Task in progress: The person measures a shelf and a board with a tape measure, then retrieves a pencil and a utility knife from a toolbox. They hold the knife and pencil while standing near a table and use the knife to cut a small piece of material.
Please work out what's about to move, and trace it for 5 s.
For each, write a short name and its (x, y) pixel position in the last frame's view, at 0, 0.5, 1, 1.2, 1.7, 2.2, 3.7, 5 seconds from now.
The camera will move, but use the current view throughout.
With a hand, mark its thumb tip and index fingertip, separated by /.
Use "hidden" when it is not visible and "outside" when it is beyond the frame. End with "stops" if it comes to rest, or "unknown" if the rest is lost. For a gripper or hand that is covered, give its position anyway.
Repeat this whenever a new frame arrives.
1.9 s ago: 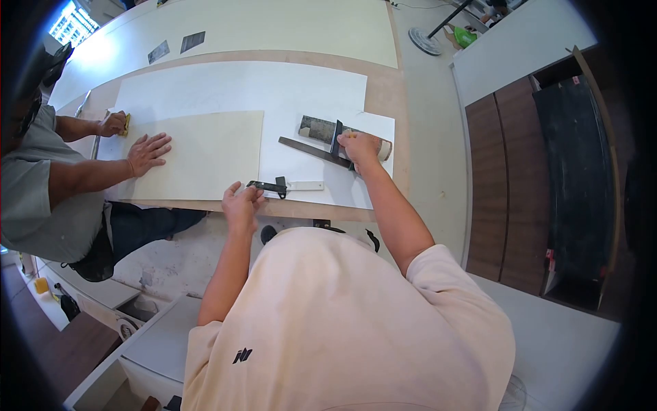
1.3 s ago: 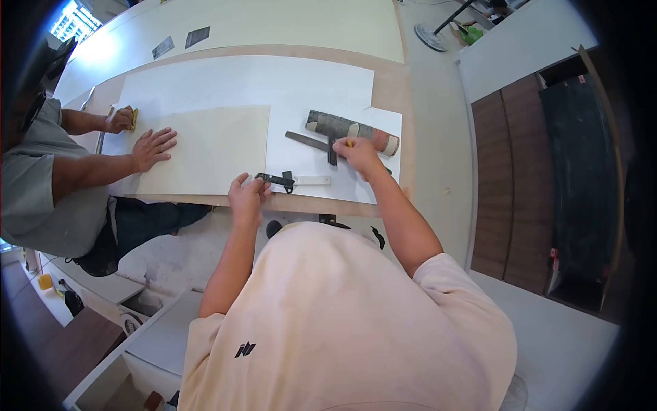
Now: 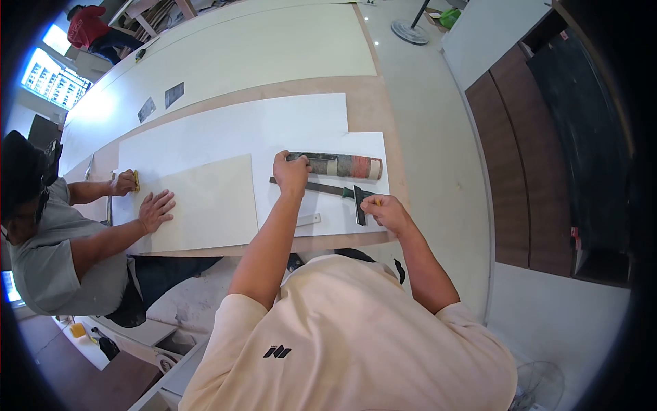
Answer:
stack of black spare blades: (359, 206) (339, 211) (278, 225) (255, 226) (262, 219) (262, 219) (263, 219) (273, 212)
white blade case with black cap: (308, 220) (308, 220) (308, 220) (295, 221) (294, 221) (291, 225) (288, 232) (279, 231)
short yellow pencil: (377, 201) (357, 204) (299, 213) (301, 215) (304, 221) (301, 226) (300, 238) (288, 224)
left hand: (305, 159)/(290, 153) (303, 208)/(301, 200) (267, 220)/(262, 214) (245, 223)/(240, 219) (250, 217)/(244, 212) (252, 214)/(244, 211) (253, 213)/(242, 210) (263, 209)/(250, 205)
right hand: (363, 206)/(362, 208) (343, 211)/(343, 213) (292, 225)/(295, 221) (301, 228)/(301, 215) (296, 230)/(297, 219) (294, 234)/(295, 223) (294, 242)/(295, 230) (281, 227)/(284, 216)

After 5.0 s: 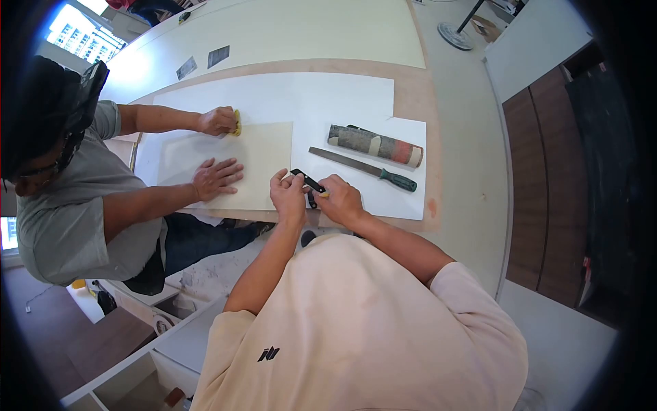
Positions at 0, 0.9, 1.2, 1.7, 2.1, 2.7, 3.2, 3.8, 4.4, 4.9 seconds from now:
stack of black spare blades: (309, 181) (312, 179) (331, 182) (335, 187) hidden hidden hidden hidden hidden hidden
white blade case with black cap: (313, 200) (320, 199) (320, 199) (322, 196) (327, 196) (326, 196) (327, 199) (343, 193) (407, 181) (435, 175)
short yellow pencil: (323, 194) (336, 195) (347, 189) (353, 193) (343, 198) (339, 200) (341, 202) (360, 200) hidden hidden
left hand: (300, 176)/(287, 170) (305, 175)/(293, 168) (305, 191)/(296, 177) (319, 203)/(313, 194) (318, 204)/(316, 194) (314, 203)/(315, 192) (316, 204)/(317, 195) (329, 199)/(330, 190) (353, 122)/(356, 120) (355, 125)/(356, 124)
right hand: (316, 196)/(321, 186) (331, 201)/(336, 189) (333, 195)/(339, 184) (343, 196)/(344, 184) (338, 201)/(336, 189) (338, 204)/(335, 191) (338, 206)/(336, 193) (356, 200)/(356, 189) (415, 194)/(415, 184) (438, 189)/(436, 181)

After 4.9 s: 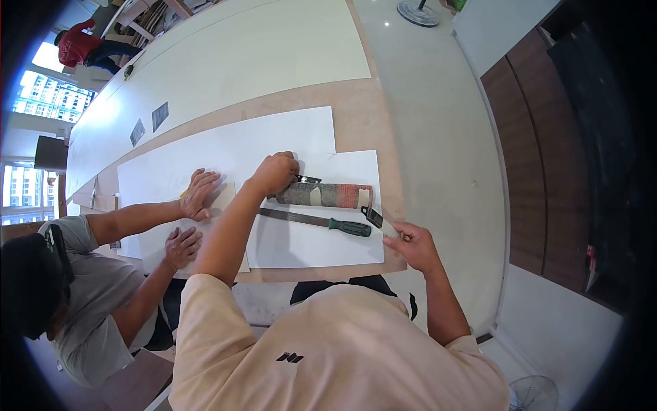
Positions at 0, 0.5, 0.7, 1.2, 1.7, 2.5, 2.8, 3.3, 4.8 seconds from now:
black utility knife blade: (307, 179) (305, 174) (304, 175) (321, 165) (337, 156) (329, 152) (251, 293) outside outside
white blade case with black cap: (383, 224) (381, 224) (378, 226) (391, 229) (404, 232) (381, 233) (301, 271) (229, 401) outside
short yellow pencil: hidden hidden (399, 237) (411, 241) hidden hidden hidden hidden outside
left hand: (292, 177)/(294, 175) (291, 178)/(292, 174) (294, 176)/(295, 171) (308, 164)/(306, 161) (328, 157)/(334, 150) (318, 162)/(318, 156) (253, 297)/(252, 293) outside outside
right hand: (387, 242)/(387, 229) (385, 241)/(384, 229) (383, 242)/(383, 230) (394, 246)/(395, 235) (404, 250)/(406, 238) (383, 251)/(379, 242) (320, 278)/(316, 277) (237, 395)/(238, 392) outside

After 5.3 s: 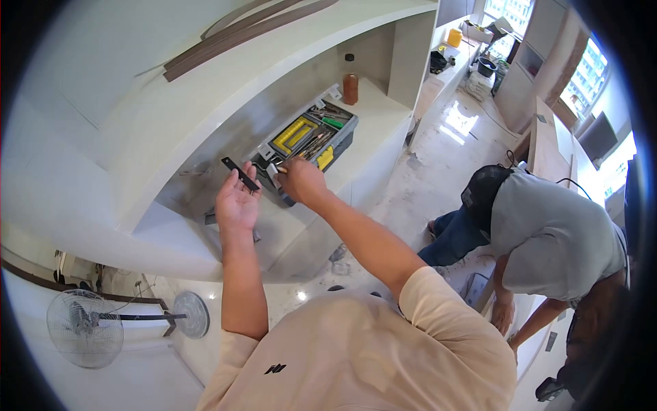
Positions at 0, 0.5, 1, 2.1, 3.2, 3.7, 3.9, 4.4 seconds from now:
black utility knife blade: (240, 175) (246, 183) (279, 236) (294, 226) (374, 246) (385, 257) (381, 257) (418, 317)
short yellow pencil: (282, 169) (369, 221) (310, 170) (294, 164) (392, 236) (400, 267) (407, 274) (423, 332)
left hand: (234, 171)/(238, 167) (240, 184)/(243, 179) (276, 234)/(275, 231) (292, 232)/(288, 229) (373, 240)/(372, 242) (380, 255)/(385, 252) (380, 260)/(380, 258) (407, 319)/(409, 318)
right hand: (279, 180)/(287, 174) (355, 223)/(355, 224) (301, 173)/(306, 171) (291, 170)/(296, 168) (381, 236)/(384, 240) (400, 258)/(394, 255) (405, 275)/(400, 267) (414, 322)/(411, 326)

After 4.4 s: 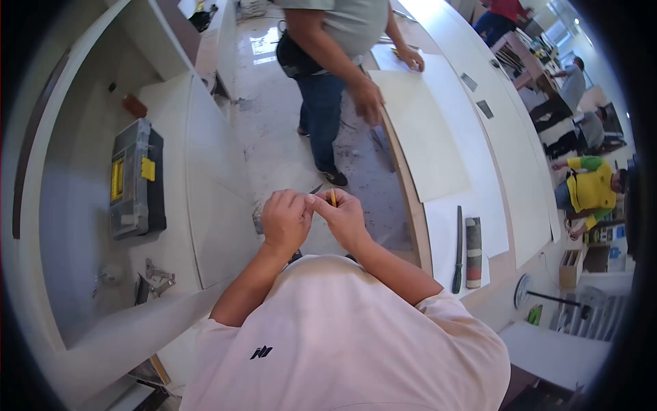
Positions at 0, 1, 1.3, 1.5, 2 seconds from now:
black utility knife blade: (314, 191) (371, 213) (355, 216) (355, 220) (360, 220)
short yellow pencil: (334, 197) (397, 220) (360, 223) (347, 217) (346, 218)
left hand: (308, 202)/(306, 200) (358, 224)/(354, 227) (342, 224)/(338, 230) stops
right hand: (313, 198)/(318, 204) (391, 224)/(386, 221) (365, 228)/(356, 226) (355, 228)/(350, 234) (352, 231)/(340, 221)

